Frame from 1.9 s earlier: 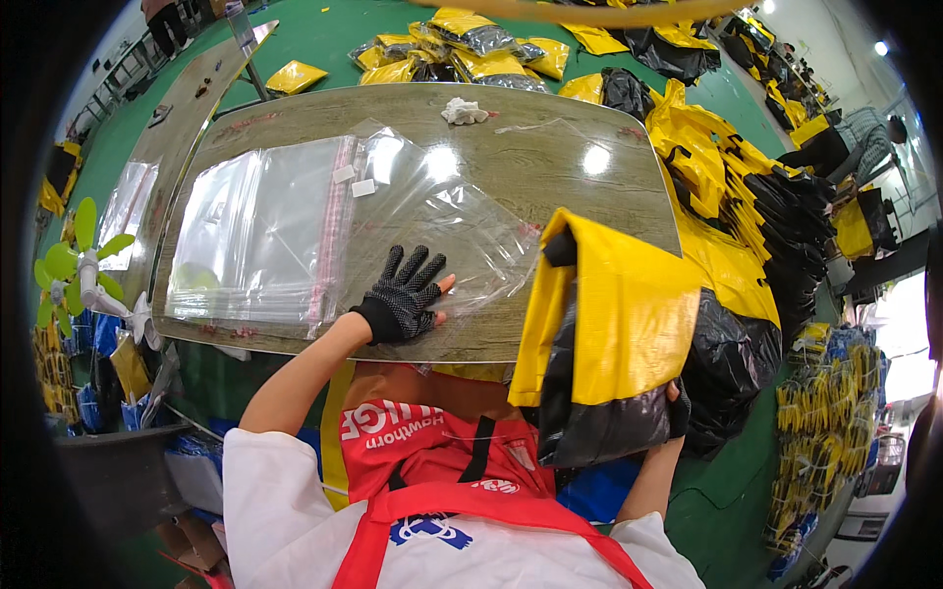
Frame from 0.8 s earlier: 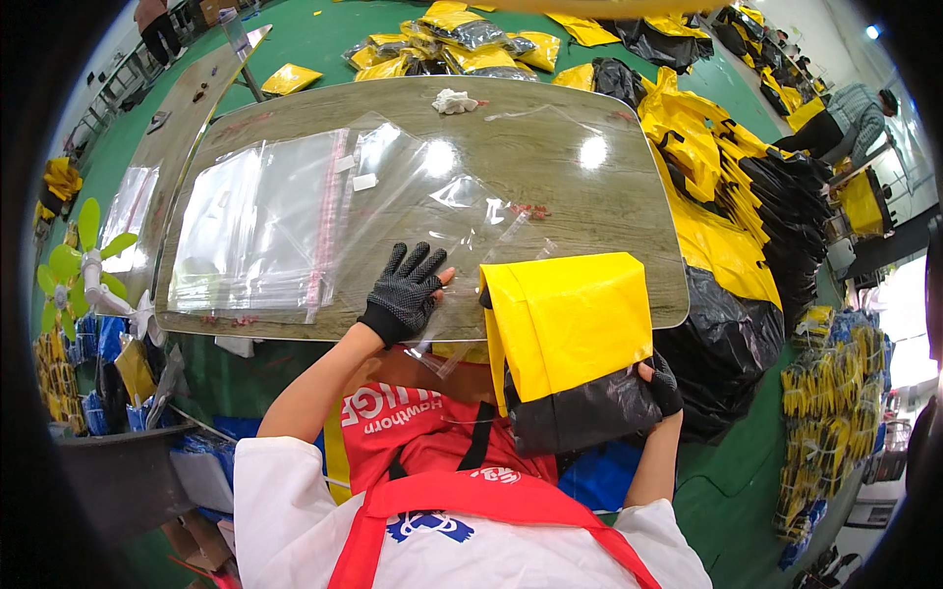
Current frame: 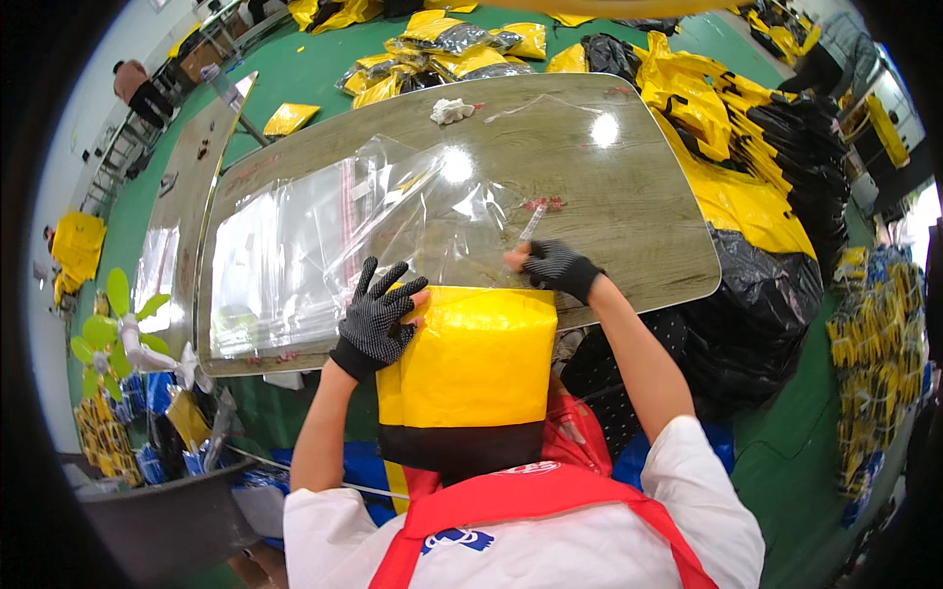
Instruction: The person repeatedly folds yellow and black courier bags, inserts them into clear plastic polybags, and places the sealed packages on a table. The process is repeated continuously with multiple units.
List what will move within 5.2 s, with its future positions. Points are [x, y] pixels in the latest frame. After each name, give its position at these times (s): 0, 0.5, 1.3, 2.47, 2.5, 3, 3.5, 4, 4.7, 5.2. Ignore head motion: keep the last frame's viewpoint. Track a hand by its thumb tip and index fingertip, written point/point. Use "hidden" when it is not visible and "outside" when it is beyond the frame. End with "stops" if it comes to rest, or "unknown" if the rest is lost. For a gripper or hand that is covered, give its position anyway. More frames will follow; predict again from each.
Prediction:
folded yellow and black courier bag: [467, 375] [464, 372] [482, 367] [474, 389] [474, 393] [491, 384] [488, 381] [490, 391] [498, 406] [503, 404]
clear plastic polybag: [442, 243] [461, 227] [473, 240] [466, 267] [466, 273] [472, 300] [495, 291] [486, 312] [498, 349] [501, 371]
left hand: [413, 319]/[425, 292] [401, 332]/[368, 292] [409, 349]/[416, 330] [406, 373]/[413, 357] [407, 374]/[413, 358] [451, 430]/[437, 401] [443, 403]/[452, 369] [422, 392]/[426, 367] [439, 393]/[444, 371] [436, 384]/[439, 361]
right hand: [517, 274]/[523, 272] [530, 312]/[538, 304] [546, 331]/[558, 322] [544, 362]/[550, 344] [541, 377]/[549, 356] [555, 420]/[563, 396] [552, 402]/[551, 390] [550, 390]/[544, 369] [583, 352]/[575, 358] [552, 403]/[551, 376]

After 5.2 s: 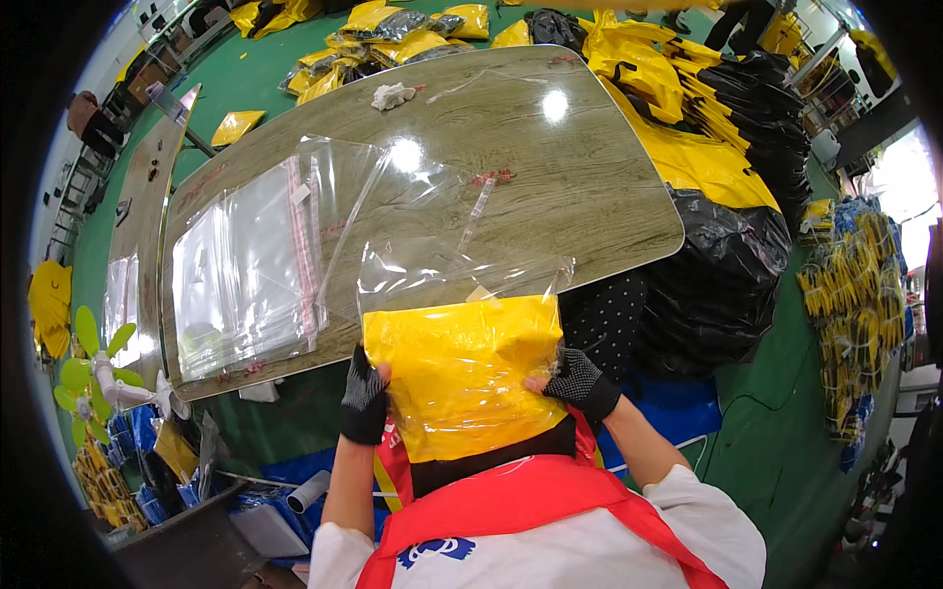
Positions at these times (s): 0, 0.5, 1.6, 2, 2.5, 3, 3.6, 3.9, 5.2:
folded yellow and black courier bag: [474, 387] [482, 377] [521, 283] [548, 224] [504, 128] [526, 295] [385, 373] [343, 400] [405, 456]
clear plastic polybag: [467, 353] [477, 336] [503, 267] [520, 213] [477, 99] [522, 301] [385, 380] [347, 411] [395, 437]
left hand: [402, 375]/[403, 350] [445, 450]/[432, 395] [476, 326]/[505, 246] [551, 296]/[515, 228] [524, 300]/[508, 268] [474, 347]/[437, 257] [223, 423]/[271, 363] [151, 447]/[191, 375] [185, 360]/[212, 342]
right hand: [524, 380]/[520, 352] [554, 432]/[548, 371] [558, 325]/[577, 249] [593, 282]/[602, 256] [639, 194]/[631, 176] [620, 356]/[683, 237] [572, 247]/[558, 249] [507, 186]/[500, 201] [438, 199]/[441, 193]

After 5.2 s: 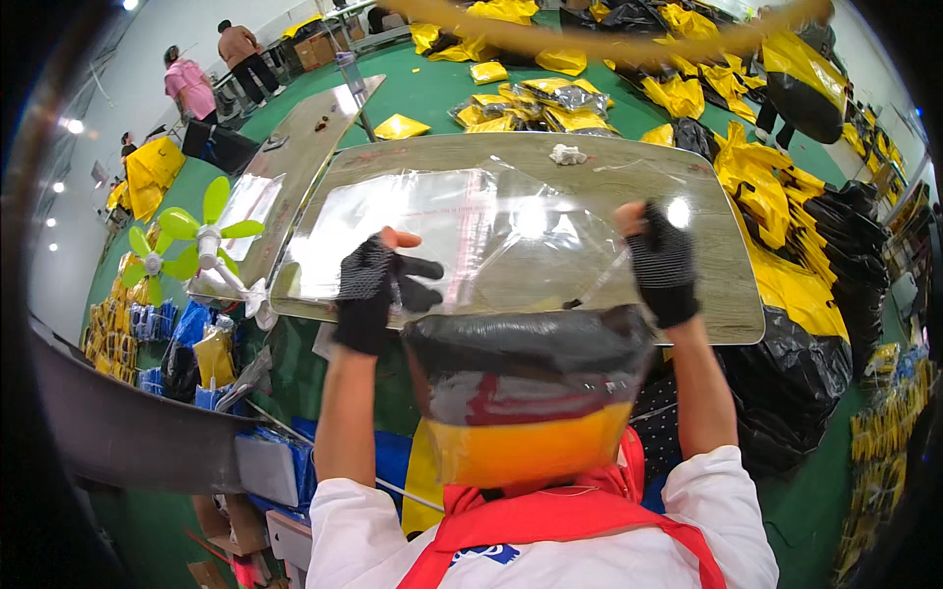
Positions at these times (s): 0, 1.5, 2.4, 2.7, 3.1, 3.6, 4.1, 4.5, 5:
folded yellow and black courier bag: [528, 395] [520, 361] [524, 348] [527, 343] [530, 361] [490, 80] hidden hidden hidden
clear plastic polybag: [528, 375] [518, 338] [520, 331] [528, 340] [530, 356] [490, 80] hidden hidden hidden
yellow and black courier bag with handles: [796, 317] [796, 317] [796, 317] [796, 317] [796, 317] [796, 317] [777, 269] [647, 271] [633, 247]
left hand: [379, 242]/[399, 249] [438, 244]/[454, 246] [423, 232]/[434, 239] [424, 334]/[442, 320] [469, 329]/[442, 292] [464, 187]/[451, 158] [610, 259]/[603, 228] [615, 179]/[614, 180] [427, 139]/[430, 130]
right hand: [622, 217]/[621, 217] [522, 228]/[521, 217] [583, 222]/[575, 225] [606, 305]/[590, 299] [559, 323]/[567, 285] [735, 335]/[739, 325] [789, 256]/[790, 248] [641, 466]/[618, 446] [715, 325]/[727, 308]

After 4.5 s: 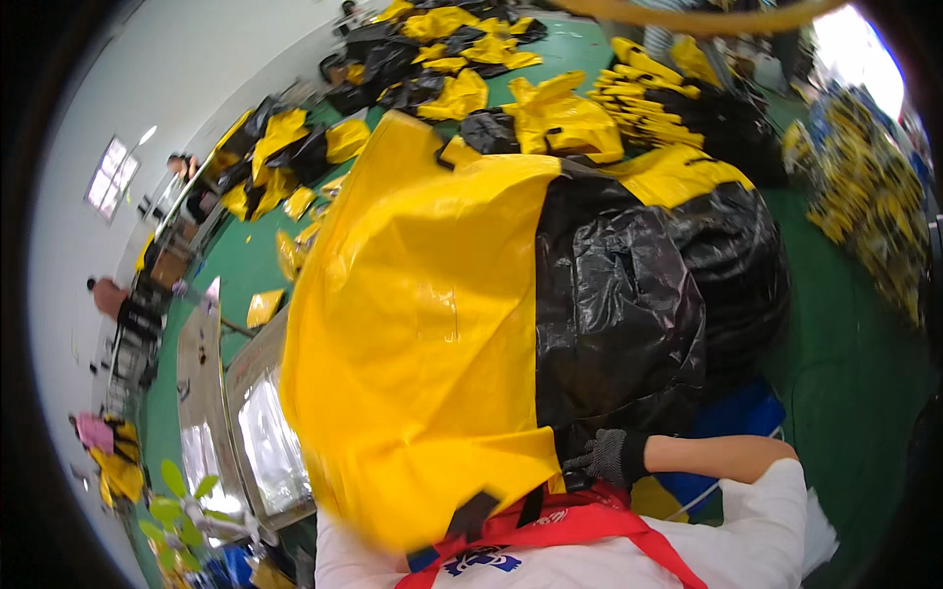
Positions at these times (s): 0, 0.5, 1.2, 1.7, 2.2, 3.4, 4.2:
yellow and black courier bag with handles: [486, 324] [446, 326] [406, 349] [396, 367] [440, 411] [464, 402] [449, 407]
left hand: [402, 272]/[408, 268] [261, 342]/[260, 330] [286, 401]/[261, 394] [440, 374]/[429, 343] [270, 417]/[265, 408] [469, 387]/[462, 346] [347, 541]/[346, 530]
right hand: [604, 478]/[574, 473] [581, 323]/[587, 295] [568, 239]/[570, 203] [434, 297]/[415, 273] [562, 353]/[523, 348] [547, 416]/[540, 403] [479, 323]/[488, 318]

